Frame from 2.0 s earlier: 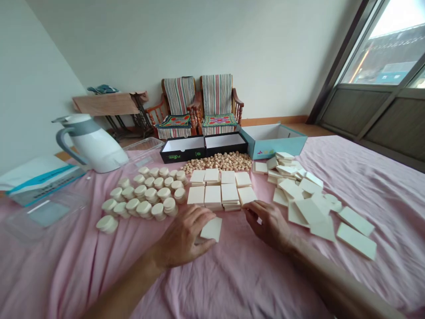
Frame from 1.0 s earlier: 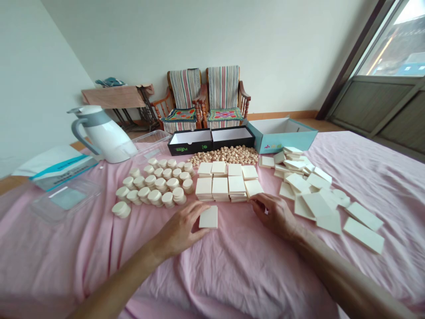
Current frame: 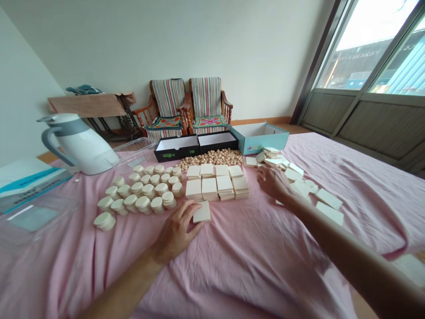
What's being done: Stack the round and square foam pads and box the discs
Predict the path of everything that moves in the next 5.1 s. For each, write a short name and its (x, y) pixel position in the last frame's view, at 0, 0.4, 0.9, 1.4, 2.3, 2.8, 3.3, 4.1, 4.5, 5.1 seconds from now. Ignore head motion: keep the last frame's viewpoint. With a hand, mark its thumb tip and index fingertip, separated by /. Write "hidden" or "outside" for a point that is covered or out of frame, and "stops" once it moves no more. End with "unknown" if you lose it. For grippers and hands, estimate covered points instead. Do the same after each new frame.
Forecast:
cream square foam pad: hidden (262, 170) (217, 204) (200, 210) (201, 209) hidden hidden hidden hidden hidden
cream square foam pad: (251, 160) (251, 160) (251, 160) (251, 160) (250, 161) (206, 213) (201, 209) (201, 209) hidden hidden
cream square foam pad: hidden hidden hidden hidden hidden (245, 164) (245, 164) (245, 160) (199, 209) (201, 207)
left hand: (201, 222)/(203, 207) (194, 226)/(198, 207) (196, 224)/(197, 206) (196, 223)/(195, 203) (196, 223)/(197, 208) (199, 224)/(195, 205) (200, 221)/(196, 206) (196, 221)/(196, 207) (199, 220)/(195, 201) (198, 219)/(197, 205)
right hand: (261, 175)/(258, 176) (262, 167)/(261, 168) (218, 207)/(214, 206) (200, 220)/(200, 214) (250, 166)/(251, 161) (208, 223)/(202, 204) (238, 187)/(235, 181) (242, 168)/(243, 155) (207, 221)/(194, 203) (251, 176)/(248, 170)

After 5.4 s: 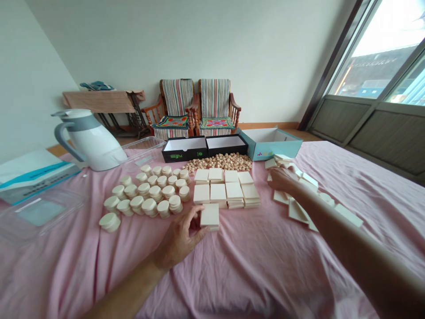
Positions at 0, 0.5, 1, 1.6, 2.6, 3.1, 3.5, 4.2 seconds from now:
cream square foam pad: (271, 177) (249, 183) (208, 215) (209, 211) hidden hidden hidden hidden
cream square foam pad: hidden hidden hidden (286, 190) (271, 184) (209, 208) (209, 212) (207, 212)
left hand: (205, 227)/(205, 211) (207, 228)/(204, 209) (206, 228)/(202, 207) (204, 225)/(204, 209) (203, 226)/(202, 211) (206, 225)/(200, 208) (209, 229)/(202, 205) (201, 222)/(193, 200)
right hand: (273, 181)/(269, 177) (250, 189)/(239, 171) (211, 230)/(193, 226) (282, 188)/(272, 177) (273, 194)/(273, 183) (211, 220)/(212, 216) (227, 225)/(220, 211) (266, 208)/(260, 198)

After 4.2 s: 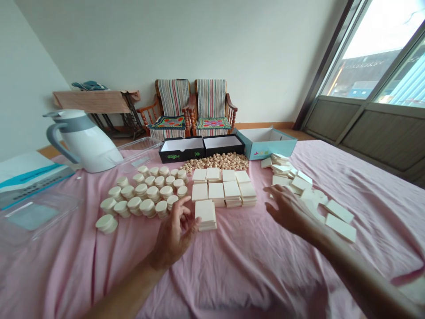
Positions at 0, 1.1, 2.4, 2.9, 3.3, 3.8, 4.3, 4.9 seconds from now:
cream square foam pad: hidden (251, 204) (226, 220) stops
cream square foam pad: hidden (281, 193) (277, 194) (243, 172) stops
left hand: (200, 221)/(192, 199) (196, 216)/(194, 201) (190, 211)/(188, 196) (191, 212)/(188, 196) stops
right hand: (264, 206)/(257, 196) (255, 213)/(248, 198) (276, 200)/(276, 190) (246, 178)/(240, 167) (254, 190)/(250, 185) (244, 193)/(251, 188) (251, 197)/(254, 185) (283, 186)/(279, 180)

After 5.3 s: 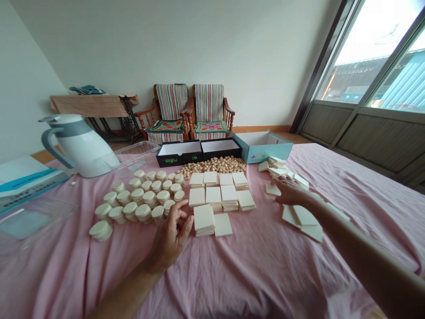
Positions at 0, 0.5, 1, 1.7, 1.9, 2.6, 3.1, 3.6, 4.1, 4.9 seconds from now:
cream square foam pad: (273, 190) (250, 191) (244, 194) stops
cream square foam pad: hidden hidden hidden hidden hidden (278, 208) (258, 183) (238, 175) stops
right hand: (277, 198)/(272, 186) (248, 196)/(252, 190) (255, 210)/(251, 194) (254, 208)/(252, 198) (274, 201)/(271, 191) (281, 216)/(272, 203) (256, 193)/(251, 176) (241, 183)/(231, 170) (294, 216)/(277, 200) (268, 187)/(266, 190)

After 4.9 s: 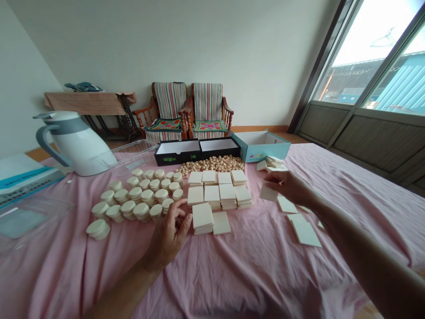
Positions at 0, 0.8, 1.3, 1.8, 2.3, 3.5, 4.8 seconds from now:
cream square foam pad: (269, 191) (243, 190) (243, 190) (243, 190) hidden hidden hidden
cream square foam pad: (287, 205) (287, 205) (283, 202) (254, 196) (245, 188) (254, 203) (221, 217)
right hand: (266, 186)/(264, 189) (287, 208)/(275, 197) (285, 209)/(278, 201) (257, 199)/(250, 188) (248, 195)/(237, 180) (259, 217)/(253, 202) (273, 179)/(277, 169)

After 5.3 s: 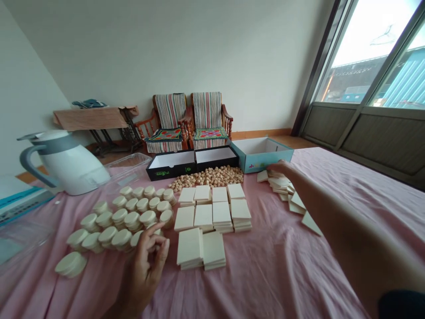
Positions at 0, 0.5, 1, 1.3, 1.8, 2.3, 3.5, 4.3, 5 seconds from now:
cream round foam pad: hidden hidden hidden hidden hidden (325, 207) (201, 290) (110, 203) (130, 196)
left hand: (167, 241)/(164, 225) (168, 241)/(163, 225) (164, 242)/(159, 225) (162, 242)/(157, 224) (165, 241)/(158, 222) (162, 242)/(156, 223) (197, 309)/(211, 287) (119, 209)/(126, 199) (123, 206)/(135, 203)
right hand: (267, 167)/(275, 168) (284, 191)/(277, 187) (251, 172)/(258, 173) (259, 181)/(261, 177) (303, 190)/(299, 189) (326, 210)/(327, 212) (213, 297)/(201, 258) (253, 237)/(249, 219) (250, 242)/(245, 226)

